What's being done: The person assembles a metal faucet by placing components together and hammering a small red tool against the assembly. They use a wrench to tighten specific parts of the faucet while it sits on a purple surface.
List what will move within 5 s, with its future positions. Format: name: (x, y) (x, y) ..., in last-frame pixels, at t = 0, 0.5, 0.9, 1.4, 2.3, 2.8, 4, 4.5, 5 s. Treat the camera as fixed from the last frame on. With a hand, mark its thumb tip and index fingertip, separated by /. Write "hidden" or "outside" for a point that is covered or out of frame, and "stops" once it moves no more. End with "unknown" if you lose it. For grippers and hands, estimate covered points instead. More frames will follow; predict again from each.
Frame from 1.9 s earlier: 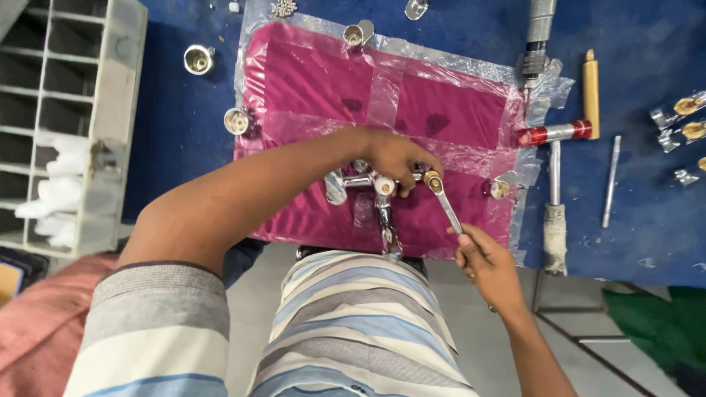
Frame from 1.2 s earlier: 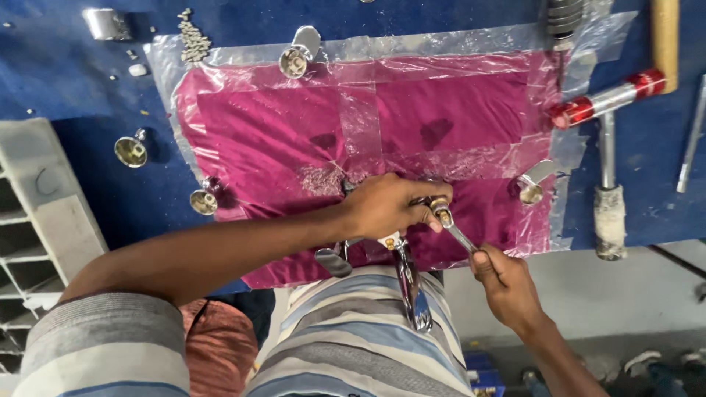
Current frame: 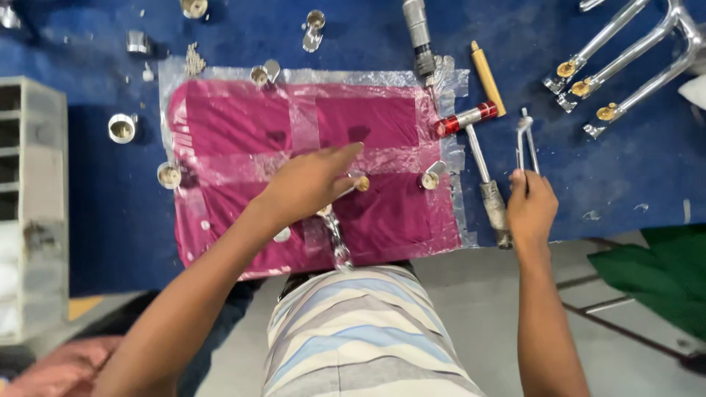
steel ring wrench: (521, 165) (505, 175) (505, 175) (505, 175) (505, 175) (509, 167) (425, 209) (413, 226) (535, 140)
chrome faucet lever handle: (432, 176) (434, 166) (428, 188) (378, 158) (401, 163) (432, 154) stops
chrome faucet body: (323, 206) (341, 213) (341, 213) (329, 197) (328, 205) (329, 200) (333, 203) (332, 196) (339, 191)
left hand: (354, 184)/(358, 147) (341, 274)/(334, 261) (334, 234)/(331, 225) (375, 163)/(371, 137) (375, 167)/(368, 145) (361, 174)/(368, 163) (377, 193)/(370, 169) (379, 193)/(377, 168) (385, 173)/(374, 167)
right hand: (517, 170)/(515, 172) (428, 178)/(435, 155) (437, 200)/(429, 169) (380, 180)/(383, 148) (396, 175)/(406, 148) (505, 157)/(513, 153) (417, 211)/(410, 222) (411, 221)/(402, 231) (532, 144)/(527, 143)

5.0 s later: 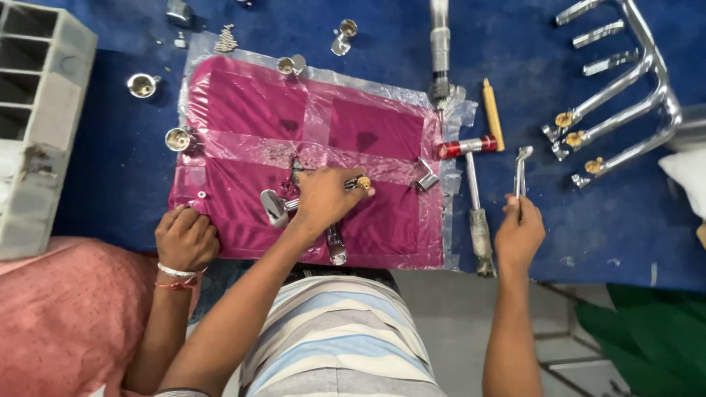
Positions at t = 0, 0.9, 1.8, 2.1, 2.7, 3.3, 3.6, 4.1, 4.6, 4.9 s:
chrome faucet lever handle: (427, 179) (410, 197) (379, 170) (378, 170) (378, 167) (365, 186) (363, 191) (364, 190) (436, 162) (401, 185)
chrome faucet body: (322, 198) (331, 193) stops
left hand: (371, 193)/(362, 185) (362, 195)/(360, 171) (369, 189)/(368, 168) (368, 191)/(368, 172) (362, 192)/(368, 171) (350, 185)/(355, 161) (351, 187)/(353, 164) (354, 188)/(358, 179) (357, 191)/(356, 185) (360, 192)/(364, 177)
right hand: (514, 199)/(511, 198) (412, 203)/(411, 190) (369, 187)/(382, 170) (368, 189)/(381, 172) (370, 191)/(382, 171) (377, 195)/(359, 174) (376, 198)/(359, 177) (379, 197)/(367, 177) (410, 171)/(425, 154) (390, 202)/(401, 179)

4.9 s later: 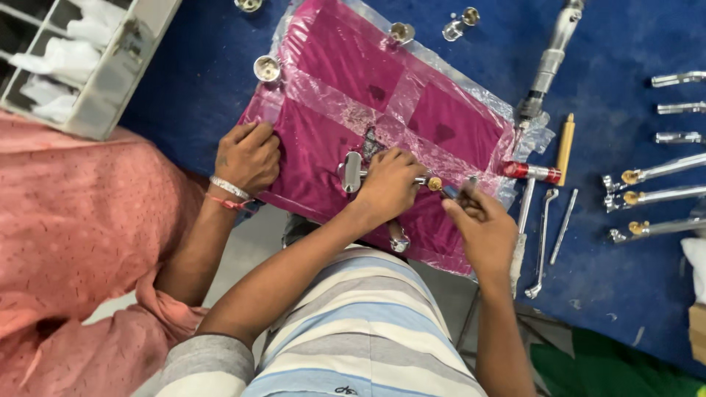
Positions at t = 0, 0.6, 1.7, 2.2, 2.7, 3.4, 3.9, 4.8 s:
chrome faucet lever handle: (461, 193) (443, 179) (446, 183) stops
left hand: (415, 189)/(424, 175) (424, 195)/(433, 178) (422, 198)/(433, 175) (427, 195)/(433, 177) (421, 193)/(430, 176) (427, 197)/(432, 179) (426, 197)/(435, 178) (358, 151)/(347, 124)
right hand: (446, 206)/(461, 188) (427, 196)/(444, 181) (453, 211)/(468, 165) (441, 198)/(449, 152) (436, 215)/(456, 161) (442, 208)/(444, 157) (450, 202)/(447, 157) (497, 212)/(502, 191)

